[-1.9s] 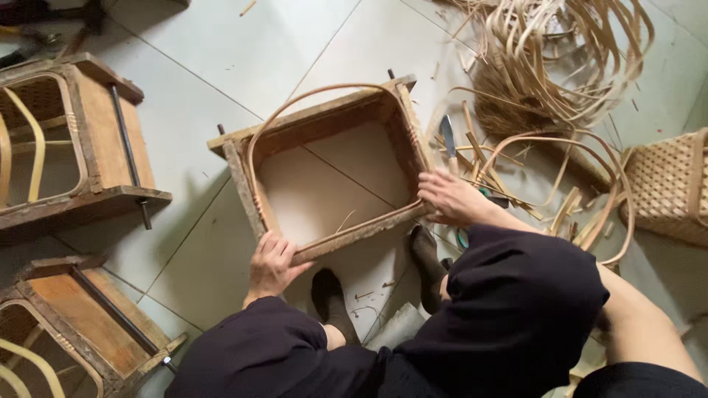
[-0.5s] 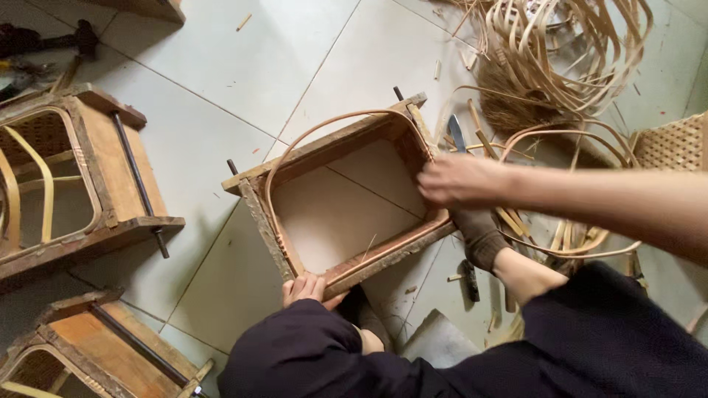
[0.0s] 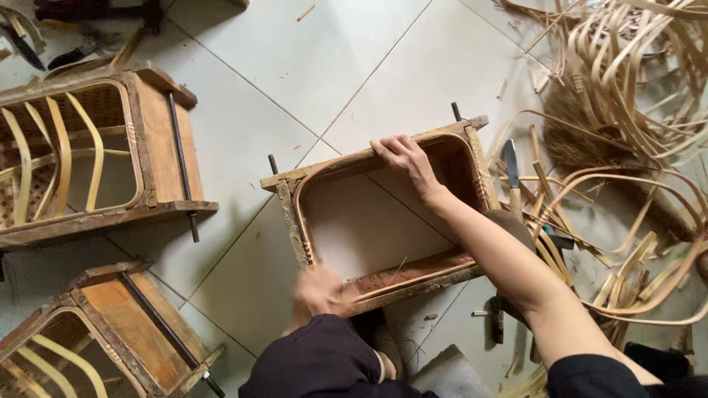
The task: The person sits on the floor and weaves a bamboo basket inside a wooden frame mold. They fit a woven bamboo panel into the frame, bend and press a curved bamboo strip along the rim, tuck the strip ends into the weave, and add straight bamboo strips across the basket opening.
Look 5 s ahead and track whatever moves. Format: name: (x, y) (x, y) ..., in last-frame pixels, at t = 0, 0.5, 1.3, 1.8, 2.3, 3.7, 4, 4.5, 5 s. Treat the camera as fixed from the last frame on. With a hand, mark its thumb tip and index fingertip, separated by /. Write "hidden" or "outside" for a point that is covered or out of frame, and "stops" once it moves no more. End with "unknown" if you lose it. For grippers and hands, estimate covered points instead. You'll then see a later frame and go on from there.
rectangular wooden frame mold: (385, 216) (363, 228) (330, 232) (309, 251) (289, 277) (359, 256) (332, 247) (319, 230) (309, 243)
bent bamboo rim hoop: (378, 150) (364, 187) (339, 187) (324, 192) (340, 301) stops
left hand: (339, 274)/(327, 271) (283, 211)/(265, 216) (336, 194)/(326, 188) (316, 208)/(309, 182) (273, 373)/(263, 350) (259, 282)/(253, 252) (230, 284)/(234, 275) (208, 286)/(202, 277) (227, 382)/(222, 358)
right hand: (387, 160)/(372, 143) (375, 192)/(358, 178) (423, 175)/(411, 143) (413, 182)/(405, 150) (419, 311)/(412, 296) (445, 216)/(447, 198) (449, 217)/(447, 205) (443, 235)/(446, 204) (513, 336)/(502, 318)

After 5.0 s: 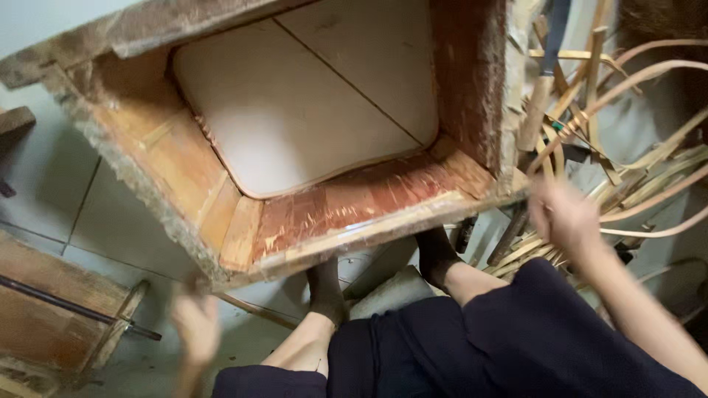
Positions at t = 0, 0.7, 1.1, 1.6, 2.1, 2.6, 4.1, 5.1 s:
bent bamboo rim hoop: (653, 69) (653, 69) (653, 69) (653, 69) outside outside outside outside
left hand: (227, 276)/(213, 254) (330, 286)/(327, 279) (329, 276)/(328, 270) (269, 260)/(279, 256) (288, 271)/(303, 263) (330, 262)/(336, 241) (247, 221)/(239, 211) (254, 236)/(222, 210)
right hand: (530, 205)/(525, 189) (433, 262)/(433, 252) (507, 214)/(512, 205) (614, 131)/(610, 122) (509, 188)/(516, 179) outside (491, 90)/(541, 27) (495, 118)/(541, 59)

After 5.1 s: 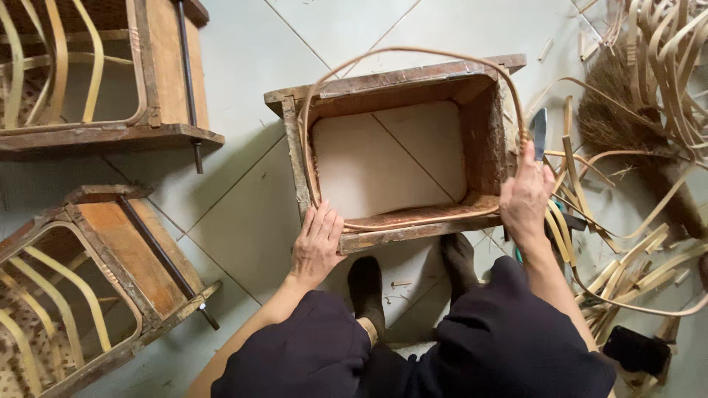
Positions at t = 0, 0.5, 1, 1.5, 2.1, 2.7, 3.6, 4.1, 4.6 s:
rectangular wooden frame mold: (398, 155) (398, 155) (398, 155) (379, 162) (381, 167) stops
bent bamboo rim hoop: (404, 49) (406, 54) (402, 61) (402, 63) (413, 66) (408, 70) (386, 116) (381, 112) (387, 111)
left hand: (345, 246)/(337, 214) (331, 251)/(334, 236) (342, 254)/(328, 238) (338, 256)/(328, 239) (343, 257)/(334, 237) (344, 262)/(333, 244) (295, 140)/(282, 140) (302, 137)/(282, 133) (377, 122)/(369, 115)
right hand: (512, 181)/(532, 145) (495, 190)/(517, 151) (489, 203)/(498, 170) (487, 231)/(477, 216) (489, 234)/(503, 236) (500, 160)/(477, 141) (392, 127)/(378, 110) (386, 122)/(376, 109) (473, 126)/(483, 82)

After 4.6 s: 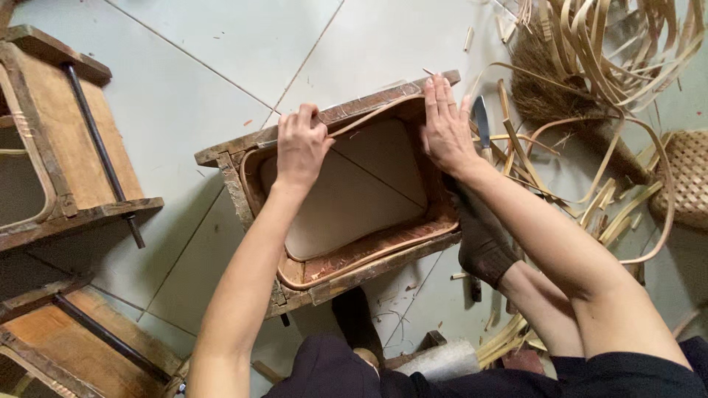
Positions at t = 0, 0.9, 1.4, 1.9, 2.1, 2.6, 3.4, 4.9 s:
rectangular wooden frame mold: (341, 193) (341, 193) (347, 201) (361, 205) stops
bent bamboo rim hoop: (337, 132) (340, 129) (340, 129) (346, 117) (342, 121) (344, 120) (336, 119) hidden
left hand: (330, 143)/(320, 137) (321, 242)/(308, 231) (322, 291)/(310, 274) (356, 282)/(344, 259) (378, 256)/(372, 249) (374, 253)/(368, 249) (245, 150)/(242, 141) outside
right hand: (423, 126)/(422, 84) (452, 180)/(440, 163) (497, 223)/(474, 201) (473, 219)/(456, 210) (469, 215)/(466, 217) (459, 226)/(459, 211) (360, 109)/(352, 106) unknown

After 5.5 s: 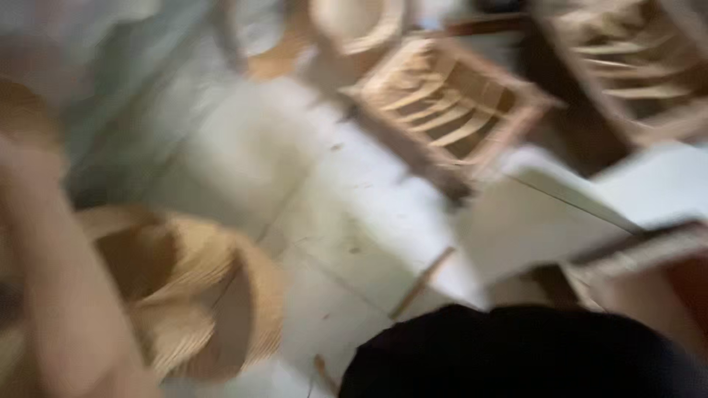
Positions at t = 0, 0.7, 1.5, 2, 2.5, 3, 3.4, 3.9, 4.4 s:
woven bamboo panel loop: (28, 155) outside outside outside outside outside outside outside (691, 397)
left hand: (40, 70)/outside outside outside outside outside outside outside (634, 265)/(649, 249) (661, 303)/(650, 278)
right hand: (603, 371)/(586, 360) outside outside outside outside outside outside outside outside/(686, 386)

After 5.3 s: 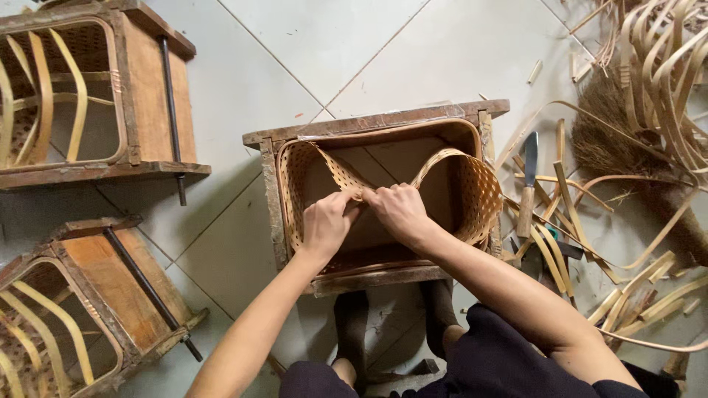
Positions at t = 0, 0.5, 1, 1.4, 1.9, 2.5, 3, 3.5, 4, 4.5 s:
left hand: (357, 210)/(357, 188) (357, 206)/(359, 200) (373, 197)/(371, 196) (401, 252)/(396, 248) (285, 156)/(284, 127) (337, 282)/(331, 245) (380, 266)/(382, 242) (382, 255)/(393, 243) (382, 147)/(384, 136) (387, 141)/(384, 137)
right hand: (379, 202)/(375, 196) (499, 182)/(513, 145) (468, 206)/(464, 185) (469, 209)/(470, 178) (386, 161)/(384, 161) (421, 221)/(413, 204) (412, 259)/(411, 252) (464, 273)/(465, 260) (469, 155)/(469, 135) (485, 145)/(478, 119)

